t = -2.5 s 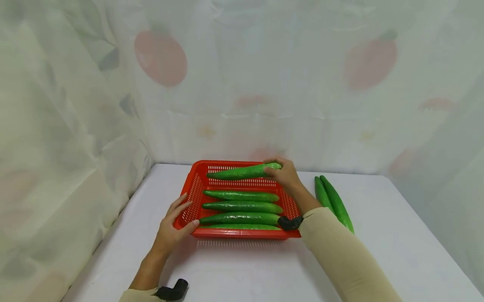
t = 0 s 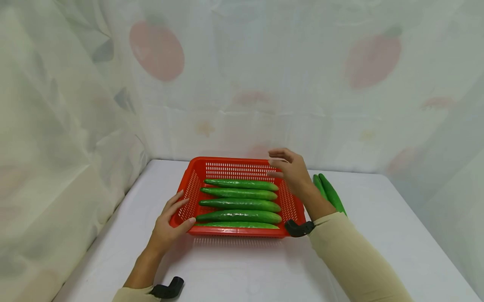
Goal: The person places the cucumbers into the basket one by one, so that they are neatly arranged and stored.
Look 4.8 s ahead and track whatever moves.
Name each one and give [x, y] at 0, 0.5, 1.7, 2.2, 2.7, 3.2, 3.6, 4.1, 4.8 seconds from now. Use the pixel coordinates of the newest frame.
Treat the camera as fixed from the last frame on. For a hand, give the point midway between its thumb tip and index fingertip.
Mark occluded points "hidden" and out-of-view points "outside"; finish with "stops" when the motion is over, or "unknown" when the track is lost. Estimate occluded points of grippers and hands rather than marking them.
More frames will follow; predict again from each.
right hand: [265, 156] [285, 155] [347, 188] [353, 199] [351, 205] [346, 210] [339, 215] [339, 217] [347, 218]

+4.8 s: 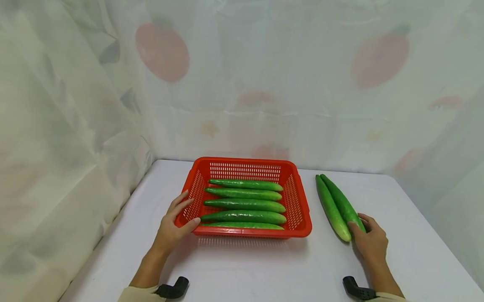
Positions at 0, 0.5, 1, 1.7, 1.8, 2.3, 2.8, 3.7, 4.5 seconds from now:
long green cucumber: [344, 206] [355, 204] [353, 198] [348, 184] [346, 181] [332, 171] [308, 162] [267, 153] [248, 169]
right hand: [353, 219] [369, 218] [369, 214] [369, 199] [368, 197] [360, 186] [335, 172] [292, 157] [270, 168]

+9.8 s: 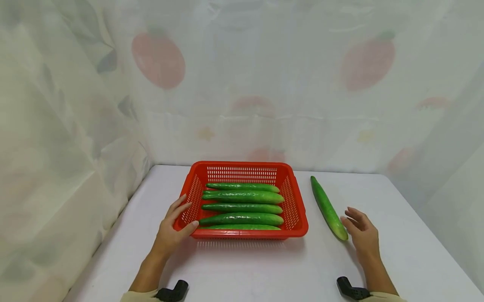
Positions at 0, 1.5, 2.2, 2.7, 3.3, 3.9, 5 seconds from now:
long green cucumber: [327, 209] [329, 209] [334, 200] [326, 187] [305, 180] [279, 181] [244, 203]
right hand: [341, 213] [344, 219] [349, 212] [345, 199] [328, 190] [301, 189] [264, 197]

